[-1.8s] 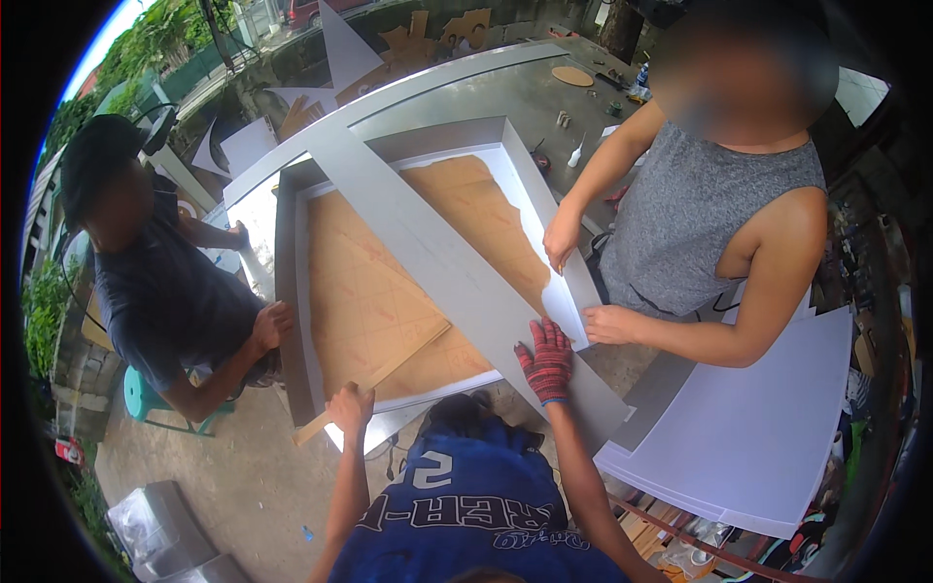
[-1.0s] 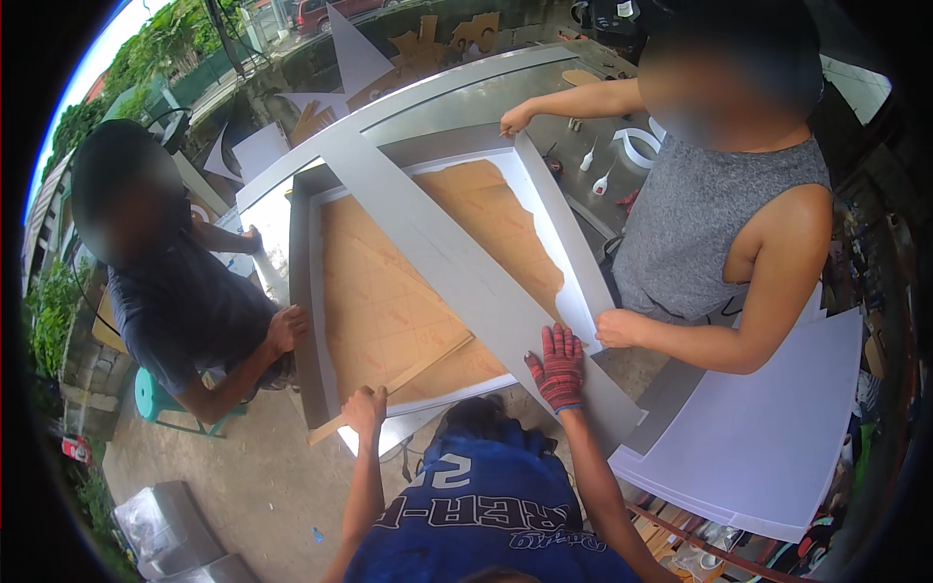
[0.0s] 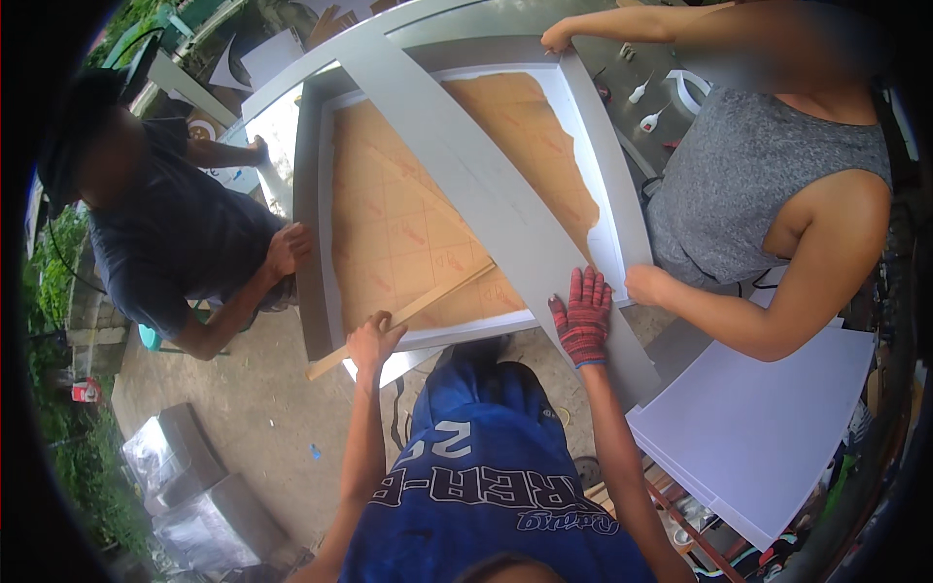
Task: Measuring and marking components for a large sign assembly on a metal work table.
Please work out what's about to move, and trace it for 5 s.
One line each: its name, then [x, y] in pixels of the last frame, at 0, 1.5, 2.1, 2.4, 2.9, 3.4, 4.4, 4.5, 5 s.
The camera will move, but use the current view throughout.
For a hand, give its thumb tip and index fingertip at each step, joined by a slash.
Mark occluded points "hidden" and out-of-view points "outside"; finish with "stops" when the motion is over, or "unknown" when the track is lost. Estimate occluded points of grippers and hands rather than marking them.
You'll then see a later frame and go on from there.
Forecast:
pair of thin white strips with brown paper backing: [402, 315] [462, 349] [481, 338] [449, 311] [392, 306] [327, 323] [475, 332] [467, 326] [441, 305]
left hand: [402, 329]/[387, 319] [441, 356]/[447, 350] [451, 342]/[459, 338] [426, 319]/[431, 315] [392, 315]/[382, 310] [328, 342]/[324, 340] [441, 357]/[436, 339] [436, 345]/[425, 328] [354, 307]/[346, 297]
right hand: [554, 302]/[580, 271] [569, 308]/[596, 278] [564, 317]/[589, 291] [565, 307]/[595, 280] [567, 303]/[595, 276] [562, 306]/[590, 278] [537, 323]/[546, 309] [539, 318]/[550, 306] [536, 306]/[546, 286]

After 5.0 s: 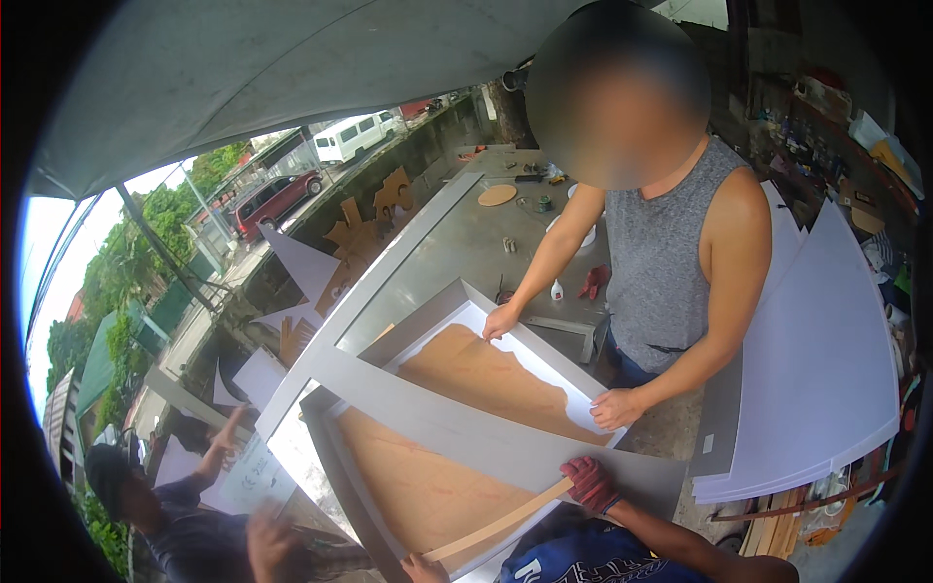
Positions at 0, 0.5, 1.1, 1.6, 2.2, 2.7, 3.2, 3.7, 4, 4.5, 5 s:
pair of thin white strips with brown paper backing: [499, 526] [497, 518] [496, 516] [499, 510] [509, 509] [511, 511] [501, 509] [501, 510] [505, 510] stops
left hand: [430, 555]/[420, 550] [428, 558]/[419, 550] [426, 547]/[414, 550] [424, 545]/[414, 551] [434, 554]/[424, 548] [461, 549]/[424, 547] [441, 540]/[412, 538] [417, 552]/[409, 548] [417, 554]/[408, 551] [409, 557]/[406, 556] [418, 555]/[415, 556]
right hand: [572, 487]/[569, 470] [562, 490]/[559, 465] [558, 490]/[567, 456] [565, 475]/[576, 445] [574, 473]/[583, 447] [581, 478]/[590, 452] [595, 451]/[595, 439] stops

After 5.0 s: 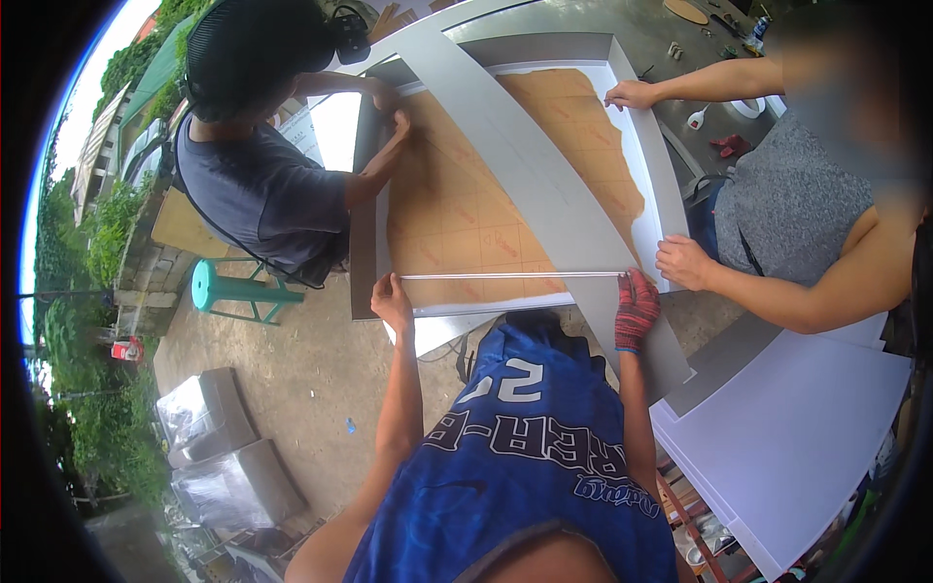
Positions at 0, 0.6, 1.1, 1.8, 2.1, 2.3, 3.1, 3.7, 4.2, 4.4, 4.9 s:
pair of thin white strips with brown paper backing: [510, 275] [513, 270] [519, 270] [523, 268] [530, 269] stops
left hand: [393, 275]/[390, 275] [379, 273]/[393, 267] [401, 270]/[400, 265] [426, 278]/[413, 263] [426, 279]/[419, 268] stops

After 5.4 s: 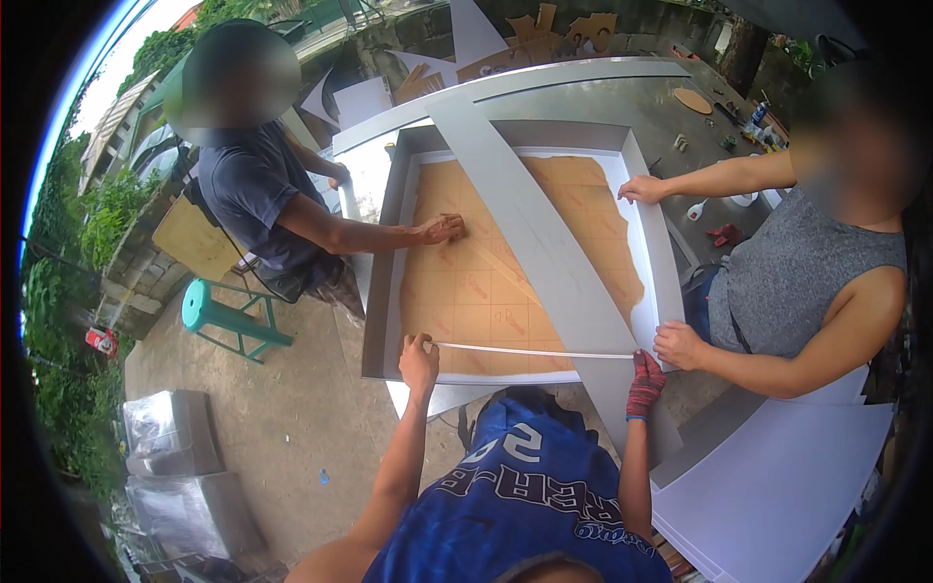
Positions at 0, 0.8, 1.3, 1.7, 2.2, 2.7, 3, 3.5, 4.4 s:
left hand: [434, 346]/[430, 339] [433, 345]/[431, 340] [425, 349]/[421, 344] [426, 348]/[424, 343] [425, 349]/[421, 341] [427, 345]/[418, 335] [427, 346]/[416, 338] [419, 349]/[419, 344] [414, 346]/[414, 336]

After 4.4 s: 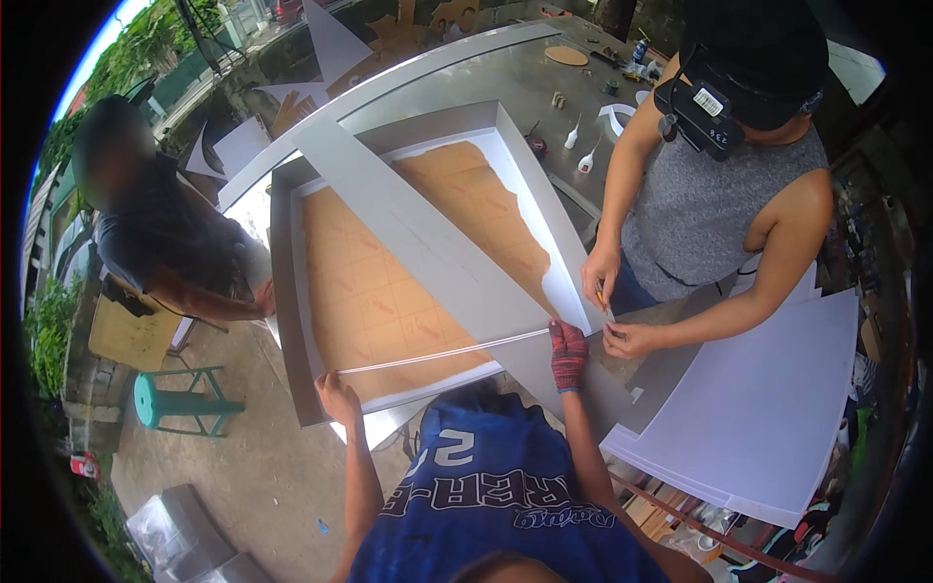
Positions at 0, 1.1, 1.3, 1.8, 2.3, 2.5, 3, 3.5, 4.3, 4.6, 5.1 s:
right hand: [554, 324]/[554, 325] [549, 324]/[548, 323] [550, 324]/[550, 322] [553, 327]/[552, 326] [555, 328]/[555, 326] [554, 330]/[553, 328] [555, 328]/[554, 328] [565, 322]/[564, 320] [575, 318]/[574, 315] [583, 314]/[581, 313] [582, 314]/[579, 314]

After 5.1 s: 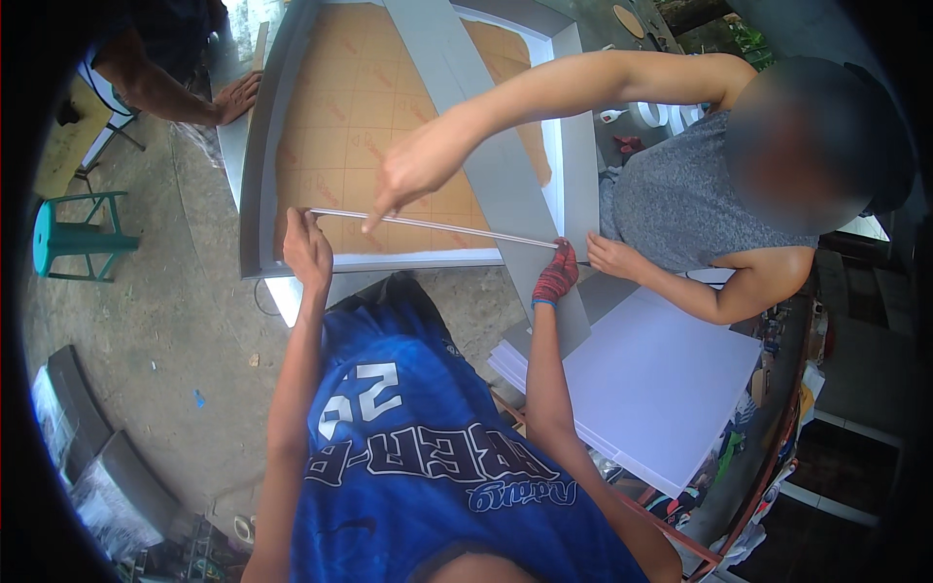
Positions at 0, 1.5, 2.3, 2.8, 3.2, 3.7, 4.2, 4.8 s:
left hand: [308, 213]/[308, 216] [316, 210]/[318, 209] [305, 218]/[310, 217] [302, 214]/[308, 221] [302, 212]/[308, 221] [316, 223]/[316, 220] [320, 247]/[323, 239] [281, 212]/[287, 213]
right hand: [565, 242]/[558, 240] [568, 241]/[563, 237] [563, 240]/[558, 238] [560, 240]/[557, 237] [557, 239]/[554, 236] [555, 237]/[552, 234] [555, 236]/[552, 235] [543, 235]/[543, 242]

